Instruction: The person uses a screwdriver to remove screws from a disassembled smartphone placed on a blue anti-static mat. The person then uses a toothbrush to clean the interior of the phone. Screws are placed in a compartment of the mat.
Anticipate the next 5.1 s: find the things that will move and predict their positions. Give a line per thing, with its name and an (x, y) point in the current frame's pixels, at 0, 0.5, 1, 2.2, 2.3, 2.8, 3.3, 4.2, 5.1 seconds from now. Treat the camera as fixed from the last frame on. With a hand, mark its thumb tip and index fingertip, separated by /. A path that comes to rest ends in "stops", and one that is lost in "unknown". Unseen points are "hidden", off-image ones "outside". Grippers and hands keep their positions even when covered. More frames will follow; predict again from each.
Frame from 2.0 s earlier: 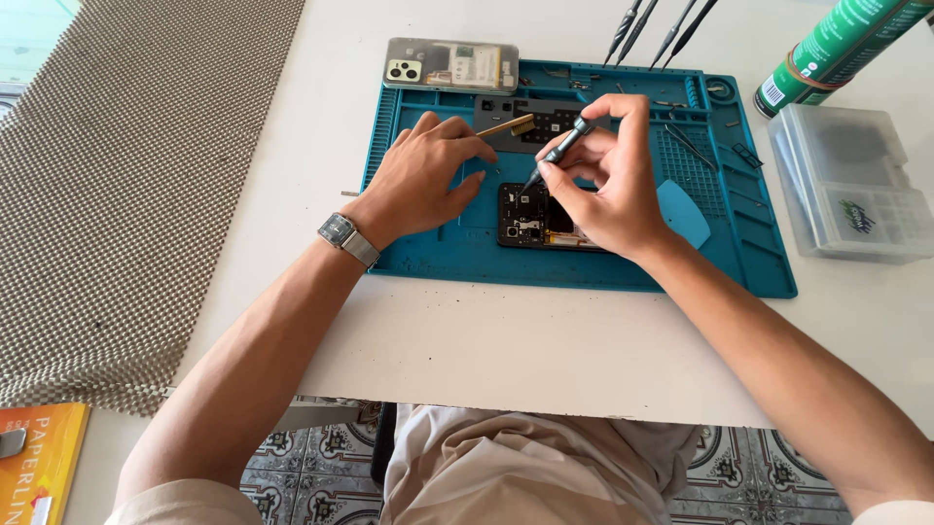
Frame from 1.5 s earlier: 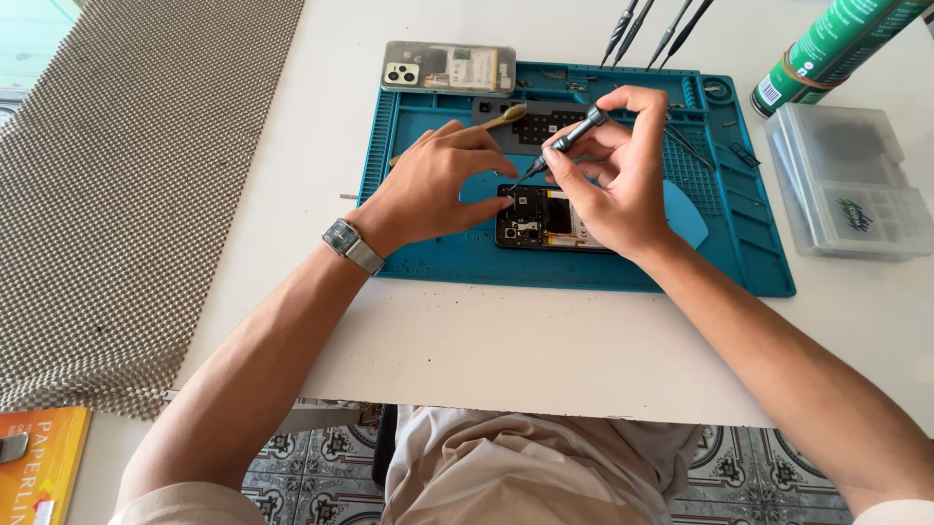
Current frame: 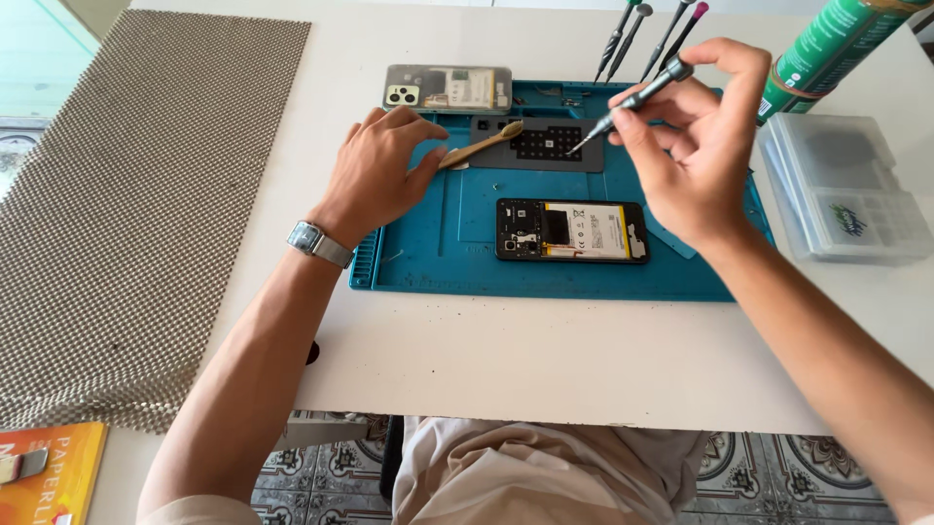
grey metal precision screwdriver: (630, 105) (676, 142) (674, 143) (666, 155) (667, 157) (661, 155) stops
bamboo toothbrush: (461, 153) (463, 146) (473, 142) (481, 142) (482, 142) (487, 141) (502, 145) stops
left hand: (440, 153)/(439, 136) (440, 158)/(441, 148) (452, 169)/(448, 152) (453, 171)/(448, 152) (453, 171)/(448, 151) (454, 172)/(448, 151) (486, 187)/(488, 166) (486, 197)/(491, 190) (488, 190)/(490, 184)
right hand: (625, 118)/(684, 82) (673, 149)/(711, 98) (664, 154)/(699, 104) (664, 156)/(683, 131) (671, 156)/(694, 138) (660, 161)/(682, 137) (664, 167)/(684, 141) (645, 175)/(668, 122) (646, 166)/(677, 119)

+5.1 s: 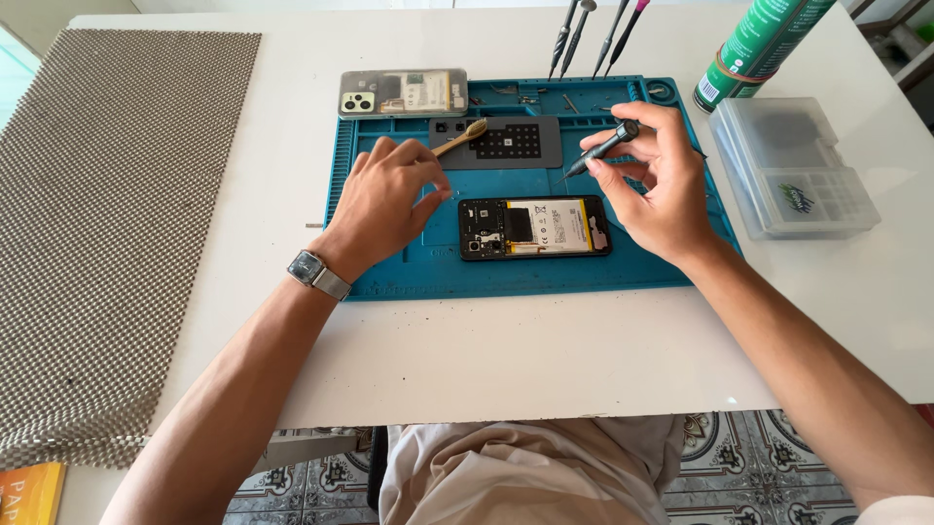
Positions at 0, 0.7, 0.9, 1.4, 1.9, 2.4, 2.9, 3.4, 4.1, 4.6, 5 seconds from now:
grey metal precision screwdriver: (600, 150) (567, 205) (566, 204) (567, 201) (569, 202) (567, 203) (566, 202) (567, 201) (612, 177) (600, 187) (598, 180)
opened black smartphone with exposed battery: (534, 227) (534, 227) (534, 227) (534, 227) (534, 227) (534, 227) (534, 227) (534, 227) (532, 227) (519, 221) (505, 216)
left hand: (443, 195)/(445, 189) (494, 185)/(504, 209) (497, 191)/(510, 211) (497, 190)/(511, 211) (497, 191)/(510, 214) (497, 192)/(509, 212) (496, 191)/(508, 211) (497, 192)/(509, 213) (508, 255)/(502, 215) (486, 261)/(476, 189) (474, 258)/(463, 187)
right hand: (593, 161)/(617, 114) (569, 215)/(602, 184) (570, 214)/(602, 185) (569, 212)/(600, 181) (571, 211)/(598, 181) (566, 213)/(601, 184) (568, 212)/(599, 182) (568, 212)/(600, 181) (608, 177)/(632, 130) (596, 199)/(607, 153) (595, 184)/(616, 139)

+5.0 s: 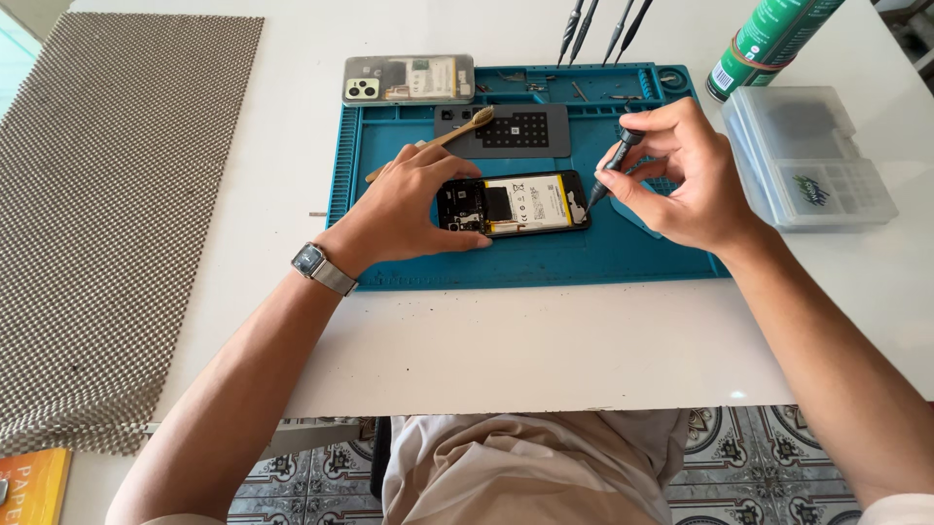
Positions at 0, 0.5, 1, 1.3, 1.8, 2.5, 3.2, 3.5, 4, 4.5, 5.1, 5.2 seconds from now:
grey metal precision screwdriver: (610, 169) (603, 175) (599, 177) (598, 182) (600, 186) (598, 187) (594, 184) (595, 184) (597, 183) (600, 184) (593, 181) (603, 164)
opened black smartphone with exposed battery: (514, 206) (515, 206) (515, 206) (515, 205) (517, 206) (518, 208) (517, 207) (519, 208) (518, 209) (519, 212) (523, 227) (523, 227)
left hand: (481, 248)/(471, 175) (484, 251)/(475, 182) (485, 252)/(476, 182) (484, 252)/(475, 182) (484, 252)/(478, 184) (485, 252)/(479, 185) (486, 253)/(478, 182) (486, 253)/(479, 183) (486, 253)/(479, 183) (488, 258)/(483, 185) (434, 185)/(444, 167) (434, 188)/(442, 172)
right hand: (608, 173)/(630, 127) (600, 178)/(620, 129) (598, 179)/(617, 134) (604, 182)/(612, 154) (608, 179)/(618, 165) (610, 187)/(613, 161) (603, 196)/(607, 160) (600, 201)/(604, 159) (602, 202)/(609, 162) (598, 205)/(609, 164) (589, 189)/(599, 142) (601, 168)/(622, 121)

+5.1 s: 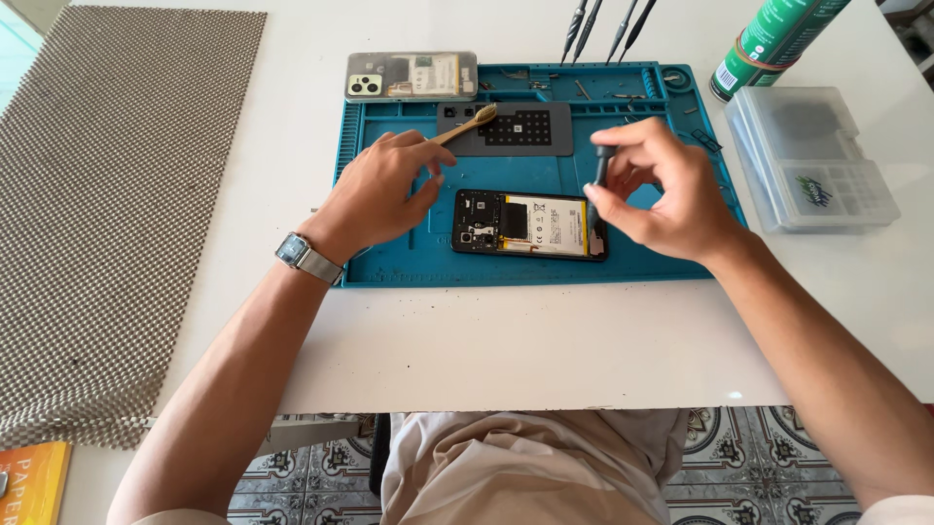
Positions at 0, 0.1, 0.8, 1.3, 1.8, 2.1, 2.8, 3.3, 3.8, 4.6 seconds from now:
grey metal precision screwdriver: (598, 181) (608, 163) (580, 148) (540, 131) (507, 141) (507, 142) (504, 136) (505, 128) stops
left hand: (438, 183)/(449, 165) (438, 186)/(446, 170) (437, 197)/(457, 175) (437, 197)/(454, 176) (438, 198)/(458, 176) (443, 199)/(456, 177) (456, 192)/(452, 174) (455, 176)/(451, 173) stops
right hand: (594, 189)/(605, 141) (607, 167)/(629, 120) (586, 152)/(622, 121) (551, 121)/(578, 91) (519, 129)/(542, 105) (520, 127)/(544, 105) (519, 123)/(545, 98) (518, 121)/(546, 93) stops

